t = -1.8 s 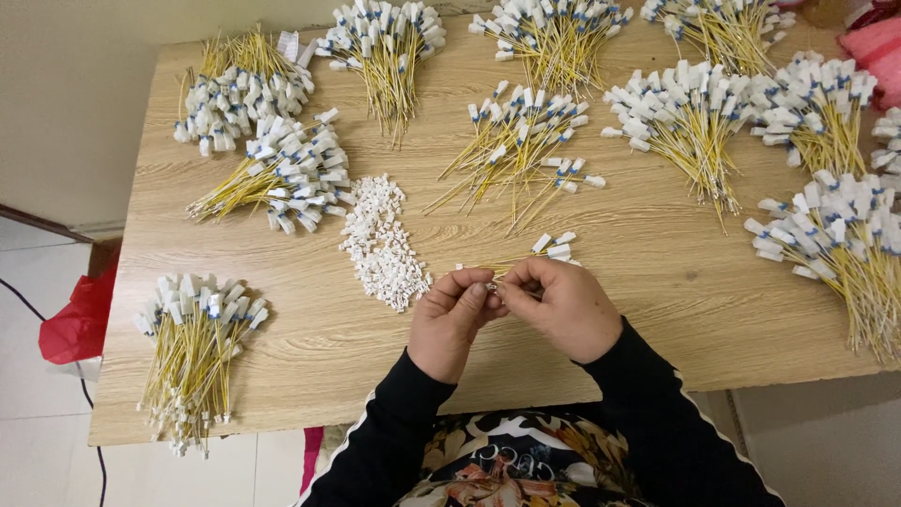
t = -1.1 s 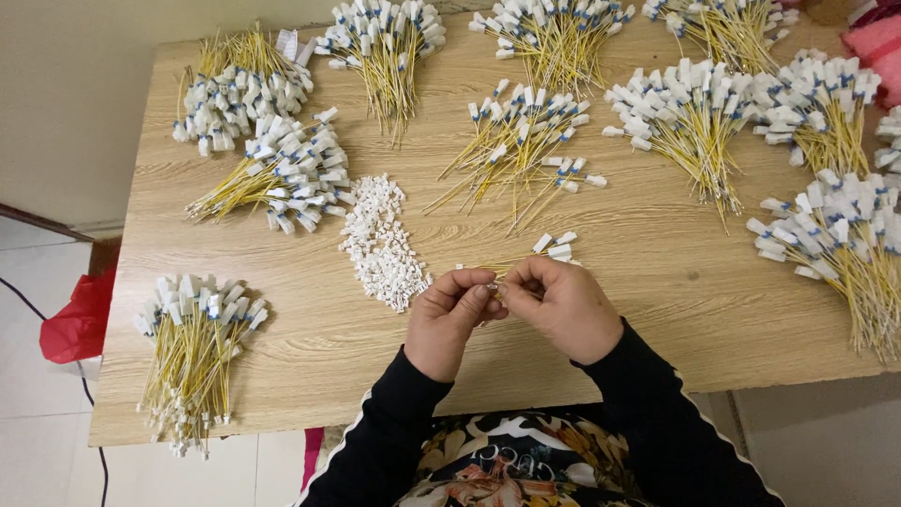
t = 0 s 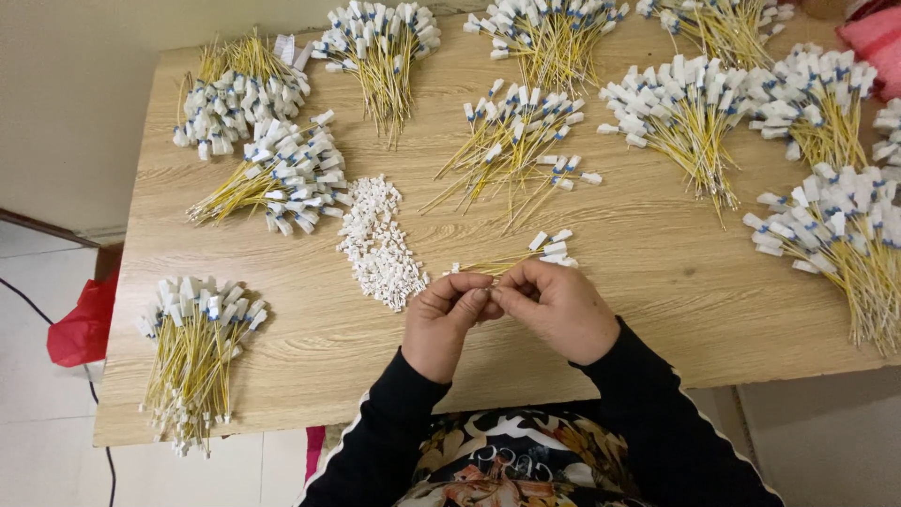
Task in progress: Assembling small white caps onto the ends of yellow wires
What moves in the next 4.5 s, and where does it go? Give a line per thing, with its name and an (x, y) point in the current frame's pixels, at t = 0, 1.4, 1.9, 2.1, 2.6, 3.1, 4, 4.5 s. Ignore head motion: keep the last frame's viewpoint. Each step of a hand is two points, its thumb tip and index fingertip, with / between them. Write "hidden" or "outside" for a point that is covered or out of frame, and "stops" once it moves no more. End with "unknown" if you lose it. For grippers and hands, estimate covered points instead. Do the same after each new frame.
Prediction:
yellow wire with white connector: hidden (537, 190) (550, 217) (552, 233) (519, 271) (497, 285) (518, 267) (512, 269)
left hand: (483, 290)/(488, 279) (464, 284)/(464, 273) (553, 229)/(557, 198) (538, 250)/(549, 242) (490, 273)/(495, 272) (465, 300)/(465, 300) (465, 246)/(465, 238) (484, 266)/(487, 259)
right hand: (491, 297)/(494, 299) (560, 172)/(568, 166) (562, 213)/(578, 173) (572, 219)/(592, 180) (504, 262)/(498, 251) (499, 289)/(495, 290) (503, 266)/(499, 265) (500, 274)/(497, 268)

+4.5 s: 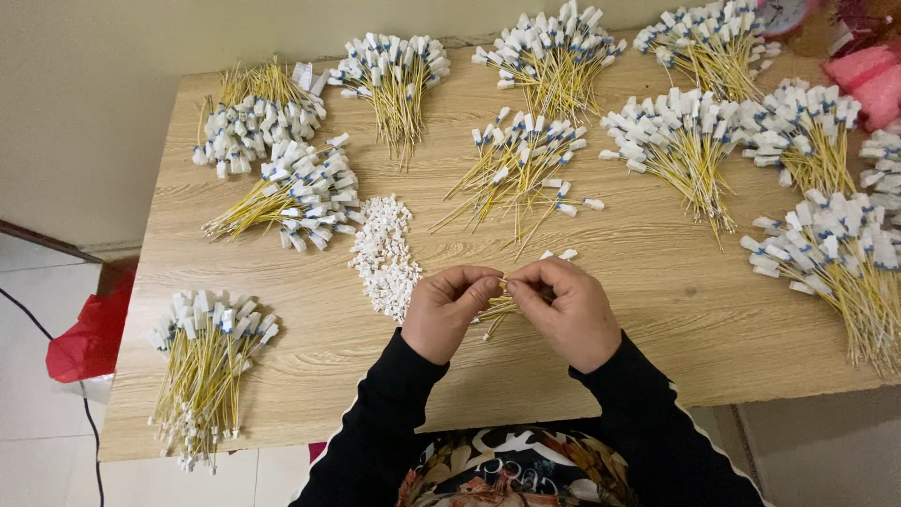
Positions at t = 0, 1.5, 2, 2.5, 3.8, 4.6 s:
small white cap: (500, 280) (485, 276) (485, 277) (484, 279) (481, 275) (491, 281)
left hand: (496, 281)/(498, 275) (473, 268)/(486, 266) (475, 268)/(486, 270) (471, 271)/(484, 271) (471, 267)/(479, 266) (478, 271)/(481, 267)

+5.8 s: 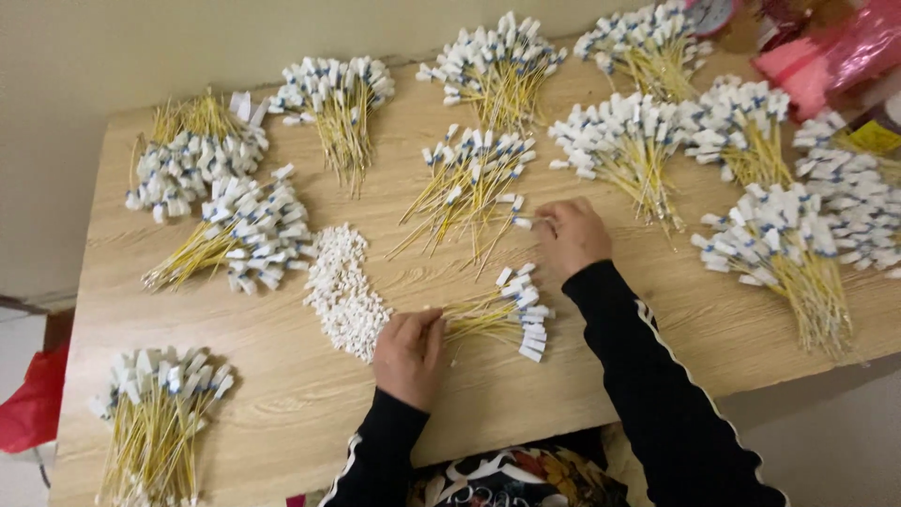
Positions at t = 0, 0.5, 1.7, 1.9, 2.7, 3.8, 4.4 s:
yellow wire with white connector: (518, 215) (541, 199) (482, 319) (472, 323) (482, 318) (480, 314) (478, 311)
left hand: (443, 320)/(442, 311) (453, 308)/(447, 288) (459, 310)/(461, 314) (464, 330)/(461, 324) (391, 304)/(384, 299) (431, 293)/(442, 281) (439, 300)/(448, 291)
right hand: (540, 227)/(542, 214) (571, 202)/(575, 190) (466, 308)/(461, 307) (472, 321)/(465, 319) (477, 317)/(474, 309) (470, 314)/(470, 317) (465, 309)/(467, 317)

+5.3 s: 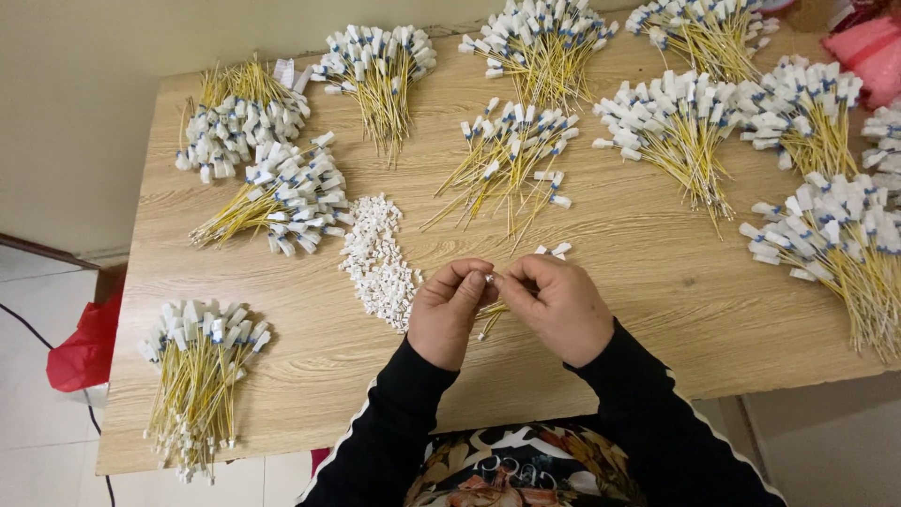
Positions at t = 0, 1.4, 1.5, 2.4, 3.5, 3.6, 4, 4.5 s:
yellow wire with white connector: (536, 213) (536, 213) (536, 213) (540, 201) (533, 250) (519, 265) (517, 285) (510, 297)
left hand: (480, 273)/(487, 265) (480, 274)/(486, 265) (482, 276)/(489, 264) (471, 284)/(478, 277) (485, 271)/(488, 269) (495, 273)/(501, 271) (497, 275)/(500, 272) (495, 307)/(494, 301)
right hand: (500, 283)/(504, 292) (502, 279)/(511, 287) (502, 282)/(508, 288) (544, 181)/(555, 184) (565, 235)/(597, 192) (527, 263)/(531, 236) (500, 276)/(498, 273) (508, 293)/(506, 292)

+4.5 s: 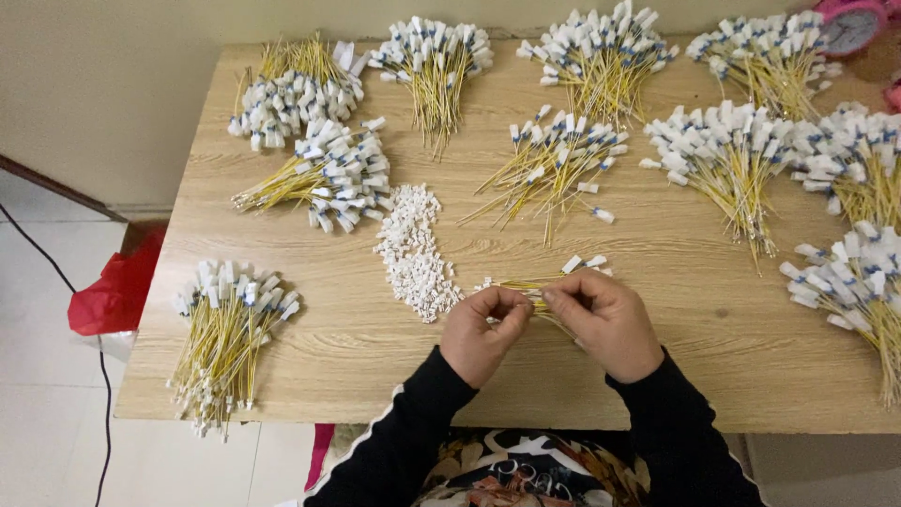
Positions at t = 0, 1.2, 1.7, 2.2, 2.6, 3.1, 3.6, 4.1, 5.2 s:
yellow wire with white connector: (552, 299) (560, 282) (553, 283) (557, 281) (556, 282) (554, 285) stops
small white cap: hidden hidden (517, 265) (522, 268) (523, 272) (527, 278) (526, 279) (522, 272) (534, 281)
left hand: (529, 308)/(528, 303) (489, 259)/(488, 255) (506, 260)/(525, 257) (517, 272)/(522, 258) (516, 276)/(522, 263) (519, 280)/(522, 269) (520, 278)/(524, 269) (513, 274)/(521, 264) (531, 279)/(533, 267)
right hand: (547, 296)/(545, 294) (546, 274)/(542, 278) (535, 279)/(533, 287) (544, 277)/(544, 288) (548, 279)/(547, 289) (547, 286)/(550, 296) (545, 279)/(543, 287) stops

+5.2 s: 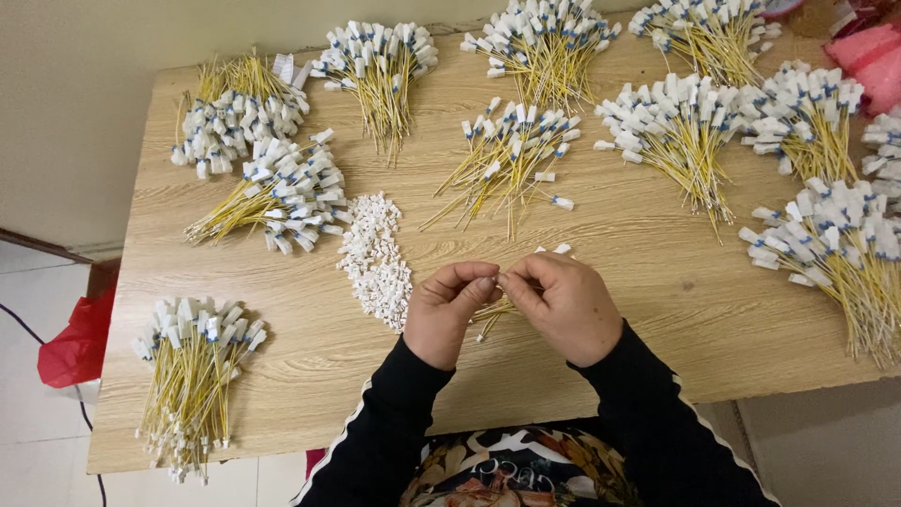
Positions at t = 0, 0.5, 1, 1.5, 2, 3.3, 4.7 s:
yellow wire with white connector: (534, 193) (539, 191) (553, 168) (553, 220) (530, 255) (516, 285) (514, 282)
left hand: (492, 279)/(493, 267) (469, 289)/(470, 280) (486, 271)/(484, 248) (557, 224)/(559, 214) (490, 267)/(493, 268) (447, 265)/(445, 260) (476, 281)/(481, 268)
right hand: (507, 279)/(512, 287) (556, 219)/(561, 211) (586, 168)/(585, 160) (578, 231)/(580, 213) (569, 239)/(567, 218) (503, 282)/(502, 275) (505, 280)/(506, 290)

